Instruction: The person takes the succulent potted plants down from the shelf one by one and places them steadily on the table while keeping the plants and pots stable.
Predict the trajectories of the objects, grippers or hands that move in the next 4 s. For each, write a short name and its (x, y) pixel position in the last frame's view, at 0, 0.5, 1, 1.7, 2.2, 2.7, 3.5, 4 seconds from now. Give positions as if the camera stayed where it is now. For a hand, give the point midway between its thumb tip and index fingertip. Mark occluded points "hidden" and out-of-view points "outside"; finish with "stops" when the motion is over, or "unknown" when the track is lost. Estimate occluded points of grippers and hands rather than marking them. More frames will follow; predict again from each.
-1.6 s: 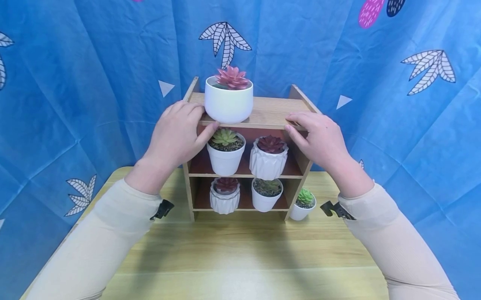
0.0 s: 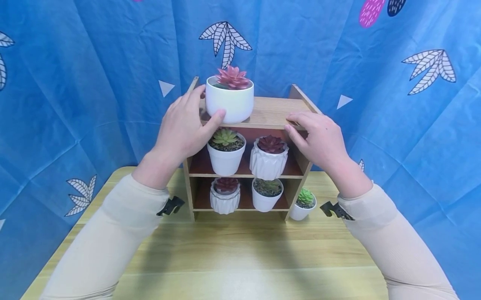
pink succulent in a round white pot: (230, 97) (230, 96) (231, 96) (231, 97) (230, 97) (227, 97) (213, 99) (204, 103)
left hand: (210, 96) (214, 91) (216, 88) (223, 89) (222, 88) (218, 89) (203, 90) (195, 95)

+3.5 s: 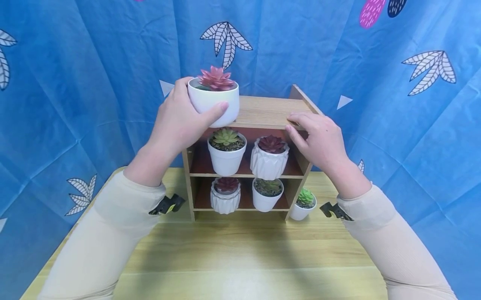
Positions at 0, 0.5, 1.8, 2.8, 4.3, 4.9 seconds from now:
pink succulent in a round white pot: (214, 98) (205, 102) (192, 111) (184, 130) (176, 150) (173, 155)
left hand: (204, 90) (197, 94) (181, 102) (175, 123) (166, 145) (163, 152)

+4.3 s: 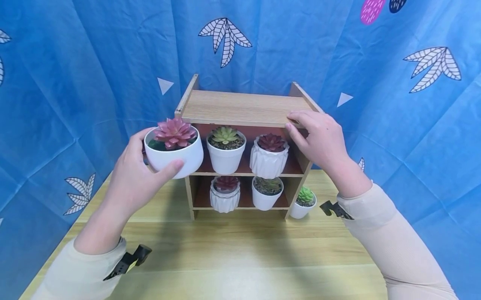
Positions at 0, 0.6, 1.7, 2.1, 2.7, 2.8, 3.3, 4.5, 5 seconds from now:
pink succulent in a round white pot: (174, 149) (171, 155) (163, 166) (164, 171) (161, 175) (162, 175) (160, 177) (163, 180) (165, 181)
left hand: (164, 144) (161, 151) (153, 162) (153, 168) (152, 173) (151, 174) (151, 176) (154, 178) (158, 179)

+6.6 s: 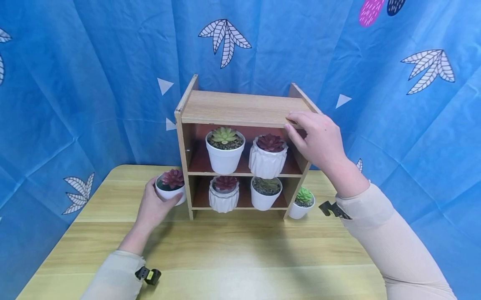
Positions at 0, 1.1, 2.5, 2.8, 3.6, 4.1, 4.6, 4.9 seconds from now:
pink succulent in a round white pot: (171, 187) (174, 193) (176, 197) stops
left hand: (166, 186) (169, 192) (170, 195) (170, 196) (169, 201) stops

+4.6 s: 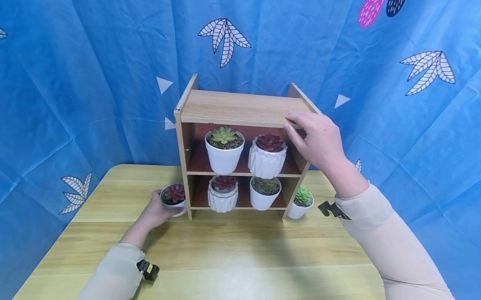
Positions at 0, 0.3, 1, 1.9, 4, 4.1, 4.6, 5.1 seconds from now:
left hand: (168, 200) (168, 200) (169, 197) (165, 184) (169, 159) (169, 158) (169, 150) (169, 141)

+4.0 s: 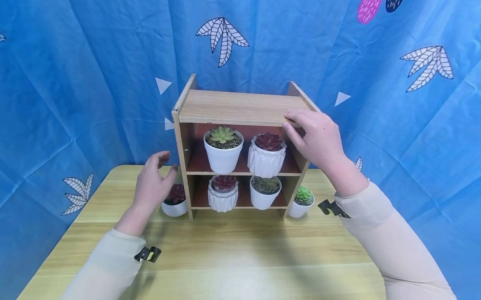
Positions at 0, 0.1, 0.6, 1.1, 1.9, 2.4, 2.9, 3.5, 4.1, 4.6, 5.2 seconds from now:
left hand: (168, 159) (169, 158) (169, 150) (168, 141) (167, 121) (174, 110) (194, 103) (209, 110) (212, 111) stops

